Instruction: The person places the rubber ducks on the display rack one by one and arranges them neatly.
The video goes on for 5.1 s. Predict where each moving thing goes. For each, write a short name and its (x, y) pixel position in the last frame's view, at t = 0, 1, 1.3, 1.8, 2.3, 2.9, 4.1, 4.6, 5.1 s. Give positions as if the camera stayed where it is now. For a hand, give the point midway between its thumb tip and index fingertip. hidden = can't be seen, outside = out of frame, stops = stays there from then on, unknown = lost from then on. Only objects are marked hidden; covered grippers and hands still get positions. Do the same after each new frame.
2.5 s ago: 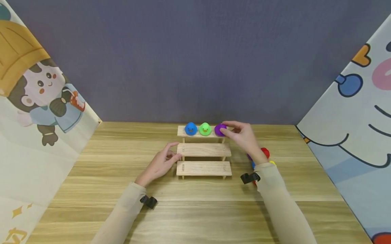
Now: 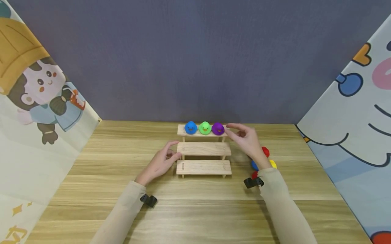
blue rubber duck: hidden (271, 180) (271, 180) (271, 180) (271, 180) (271, 180) (272, 179) (271, 176) (267, 172)
right hand: (228, 129) (246, 140) (251, 144) (263, 154) (274, 165) (275, 173) (276, 176) (276, 172) (273, 169)

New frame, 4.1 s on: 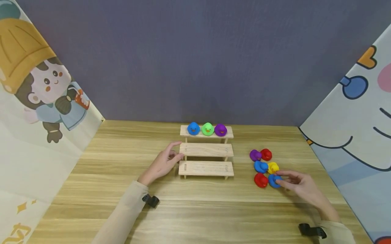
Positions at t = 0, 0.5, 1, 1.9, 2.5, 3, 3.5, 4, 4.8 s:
blue rubber duck: (275, 181) (274, 178) (270, 174) (259, 165) (252, 161) (244, 158) (236, 156) (230, 154) (217, 149)
right hand: (279, 178) (278, 174) (276, 171) (265, 165) (257, 162) (250, 159) (242, 155) (235, 153) (220, 149)

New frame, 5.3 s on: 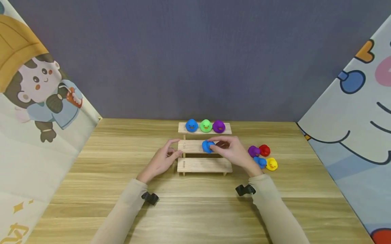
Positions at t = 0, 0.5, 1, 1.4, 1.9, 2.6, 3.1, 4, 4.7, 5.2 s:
blue rubber duck: (208, 146) (200, 145) (194, 146) stops
right hand: (210, 145) (202, 144) (195, 143) (192, 143) (192, 143) (192, 143) (193, 143) (210, 145) (235, 147) (251, 149)

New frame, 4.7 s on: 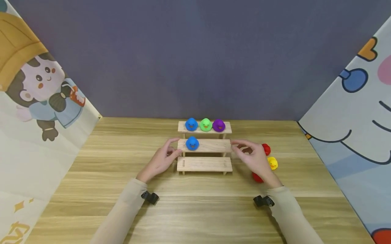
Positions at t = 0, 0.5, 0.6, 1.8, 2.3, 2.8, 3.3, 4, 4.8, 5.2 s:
yellow rubber duck: (272, 163) (272, 163) (272, 163) (272, 163) (271, 163) (272, 163) (272, 163) (270, 157) (258, 151) (253, 151)
right hand: (234, 146) (251, 148) (253, 150) (278, 159) (276, 162) (276, 164) (277, 162) (276, 155) (264, 151) (259, 151)

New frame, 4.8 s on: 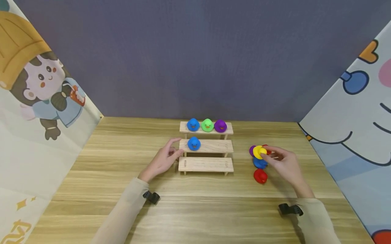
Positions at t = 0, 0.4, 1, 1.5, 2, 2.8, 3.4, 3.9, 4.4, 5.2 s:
yellow rubber duck: (260, 152) (254, 151) (247, 149) (239, 147) (232, 146) (220, 144) (213, 144) (209, 143) stops
right hand: (265, 152) (260, 151) (251, 149) (243, 147) (236, 146) (225, 144) (217, 143) (211, 143) stops

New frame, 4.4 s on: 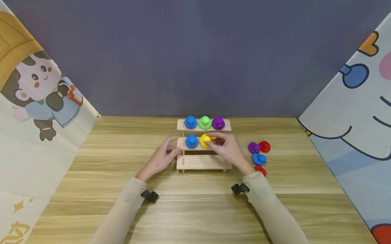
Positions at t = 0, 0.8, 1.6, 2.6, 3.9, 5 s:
right hand: (207, 140) (209, 140) (220, 142) (240, 142) (270, 141) (269, 145)

